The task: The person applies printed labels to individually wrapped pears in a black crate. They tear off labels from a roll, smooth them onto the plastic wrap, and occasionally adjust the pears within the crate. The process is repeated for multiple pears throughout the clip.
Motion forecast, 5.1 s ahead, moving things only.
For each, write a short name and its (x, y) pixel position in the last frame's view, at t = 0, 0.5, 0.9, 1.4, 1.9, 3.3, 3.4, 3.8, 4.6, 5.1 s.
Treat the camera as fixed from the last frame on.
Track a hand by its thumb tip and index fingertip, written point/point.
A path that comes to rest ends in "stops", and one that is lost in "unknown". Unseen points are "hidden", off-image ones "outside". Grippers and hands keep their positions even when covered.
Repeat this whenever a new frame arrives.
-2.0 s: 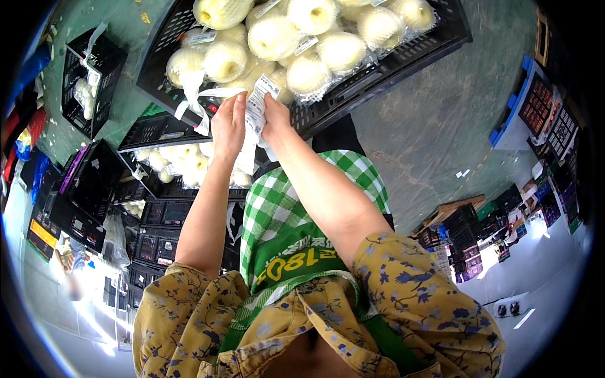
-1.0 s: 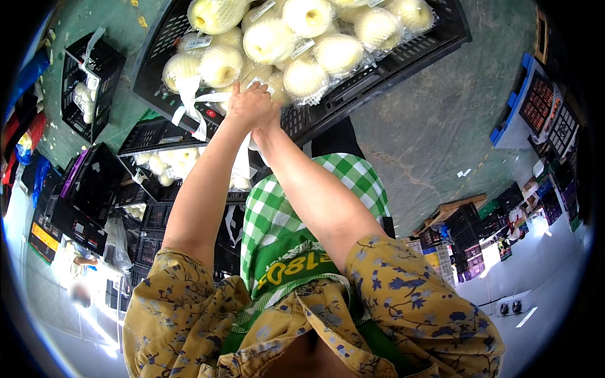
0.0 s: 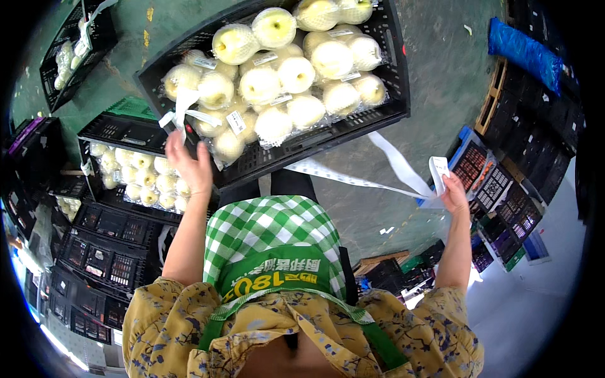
strip of white printed labels: (439, 176) (380, 78) (380, 73) (375, 77) (374, 84) (419, 69) (422, 72) (398, 73) stops
black crate of wrapped pears: (279, 83) (262, 80) (265, 82) (268, 80) (254, 82) (274, 82) (279, 79) (271, 81) stops
left hand: (201, 143)/(182, 130) (167, 127)/(173, 133) (167, 126)/(169, 136) (224, 94)/(214, 77) (303, 63)/(306, 39) (156, 123)/(169, 120) (154, 126)/(169, 118) (168, 127)/(176, 126) (143, 139)/(148, 134) (164, 160)/(156, 147)
right hand: (443, 177)/(439, 171) (381, 56)/(377, 51) (372, 46)/(369, 42) (365, 49)/(363, 43) (371, 63)/(368, 57) (421, 66)/(413, 61) (426, 70)/(418, 65) (391, 51)/(387, 47) stops

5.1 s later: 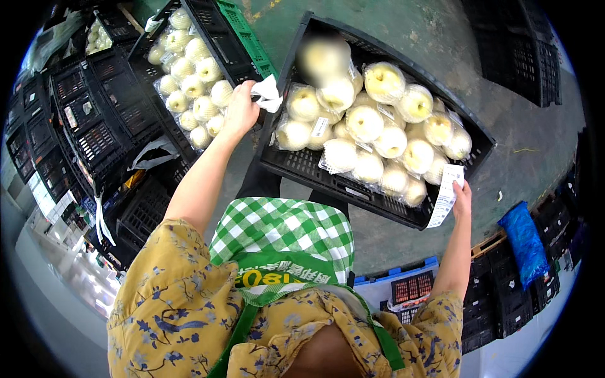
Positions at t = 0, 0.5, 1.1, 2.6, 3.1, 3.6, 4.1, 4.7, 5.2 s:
strip of white printed labels: (447, 195) (449, 199) (464, 226) (221, 213) (362, 197) (401, 211) (427, 306) (447, 194) (430, 145)
black crate of wrapped pears: (374, 128) (377, 128) (350, 129) hidden (168, 94) stops
left hand: (255, 101)/(260, 85) (266, 94)/(273, 93) (206, 79)/(227, 102) unknown
right hand: (454, 182)/(454, 177) (456, 184)/(455, 179) (475, 216)/(472, 209) (225, 220)/(226, 216) (360, 208)/(362, 205) (412, 217)/(419, 211) (456, 303)/(452, 302) (455, 194)/(452, 191) (440, 124)/(435, 126)

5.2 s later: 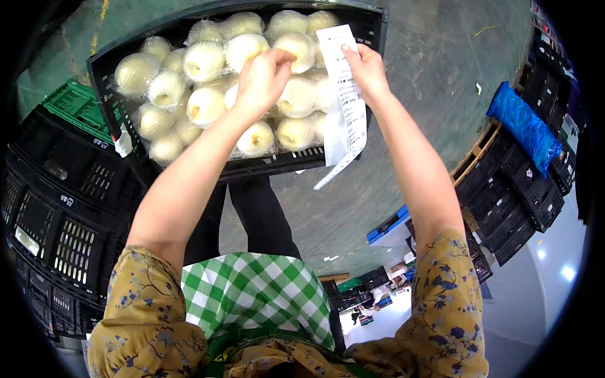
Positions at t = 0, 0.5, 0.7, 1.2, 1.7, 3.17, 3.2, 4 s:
strip of white printed labels: (345, 90) (328, 89) (327, 92) (334, 106) (330, 137) (328, 95) (327, 95) (343, 104)
left hand: (285, 63)/(288, 57) (292, 25)/(302, 16) (311, 19)/(318, 18) (323, 33)/(315, 33) (327, 109)/(326, 112) (296, 75)/(298, 69) (296, 74)/(298, 68) (292, 70)/(302, 56)
right hand: (343, 48)/(338, 54) (322, 24)/(318, 32) (320, 25)/(316, 32) (335, 77)/(330, 78) (331, 106)/(334, 114) (332, 47)/(321, 44) (334, 45)/(322, 42) (325, 59)/(329, 65)

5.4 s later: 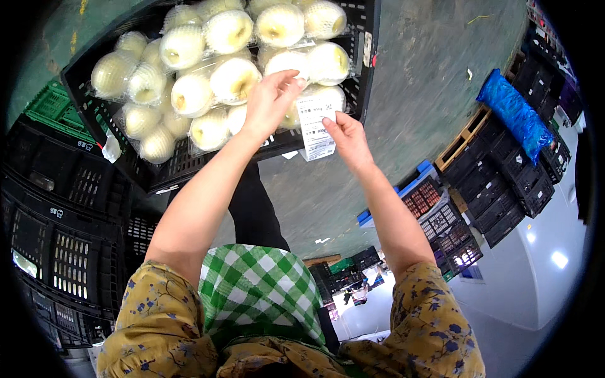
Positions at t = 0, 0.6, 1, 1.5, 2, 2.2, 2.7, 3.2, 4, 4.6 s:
strip of white printed labels: (317, 125) (308, 141) (313, 134) (317, 117) (313, 122) (313, 114) (311, 109) (306, 112) (310, 115) (320, 123)
left hand: (297, 87)/(294, 74) (306, 136)/(304, 137) (299, 117)/(296, 111) (286, 112)/(286, 89) (294, 99)/(288, 83) (287, 94)/(285, 79) (287, 94)/(288, 79) (289, 93)/(290, 79) (291, 88)/(293, 83) (286, 91)/(290, 81)
right hand: (324, 120)/(317, 121) (314, 130)/(317, 137) (318, 124)/(315, 127) (318, 98)/(317, 100) (313, 104)/(310, 101) (313, 95)/(309, 95) (306, 75)/(312, 76) (307, 72)/(319, 76) (308, 76)/(313, 78) (314, 97)/(313, 104)

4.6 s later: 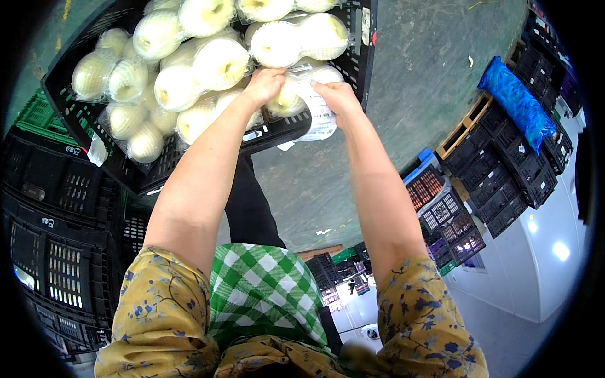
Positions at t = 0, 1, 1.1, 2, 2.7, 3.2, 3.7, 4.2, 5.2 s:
strip of white printed labels: (319, 112) (276, 155) (273, 147) (231, 73) (243, 74) (249, 74) (225, 85) (222, 118) (253, 101)
left hand: (281, 78)/(285, 68) (270, 135)/(270, 138) (266, 135)/(267, 135) (169, 24)/(172, 14) outside outside (189, 2)/outside (215, 86)/(211, 69) (179, 47)/(200, 48)
right hand: (312, 84)/(311, 92) (279, 131)/(276, 126) (277, 126)/(275, 123) (218, 19)/(221, 24) outside/(217, 1) outside/(216, 4) (214, 37)/(215, 44) (216, 79)/(223, 83) (249, 60)/(249, 63)

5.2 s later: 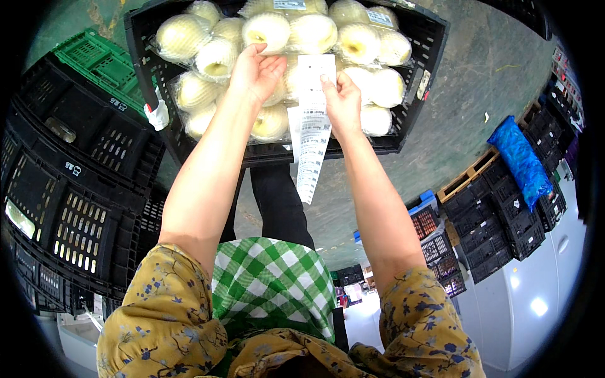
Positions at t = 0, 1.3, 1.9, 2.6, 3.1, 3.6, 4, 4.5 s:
strip of white printed labels: (314, 115) (305, 118) (302, 109) (293, 146) (292, 145) (306, 149) (298, 199) (293, 135)
plastic-wrapped pair of pears: (289, 34) (296, 11) (293, 20) stops
plastic-wrapped pair of pears: (288, 79) (288, 79) (288, 79) (288, 79) (288, 79) (288, 79) (289, 61) (286, 61)
left hand: (262, 45)/(274, 53) (267, 54)/(291, 31) (275, 59)/(290, 48) (293, 133)/(293, 130) (282, 119)/(283, 114) (276, 116)/(283, 87) (266, 96)/(284, 74) (289, 104)/(288, 82)
right hand: (321, 80)/(318, 82) (297, 54)/(301, 57) (303, 77)/(298, 80) (300, 126)/(299, 128) (300, 131)/(299, 137) (311, 141)/(307, 138) (296, 183)/(291, 179) (295, 114)/(293, 110)

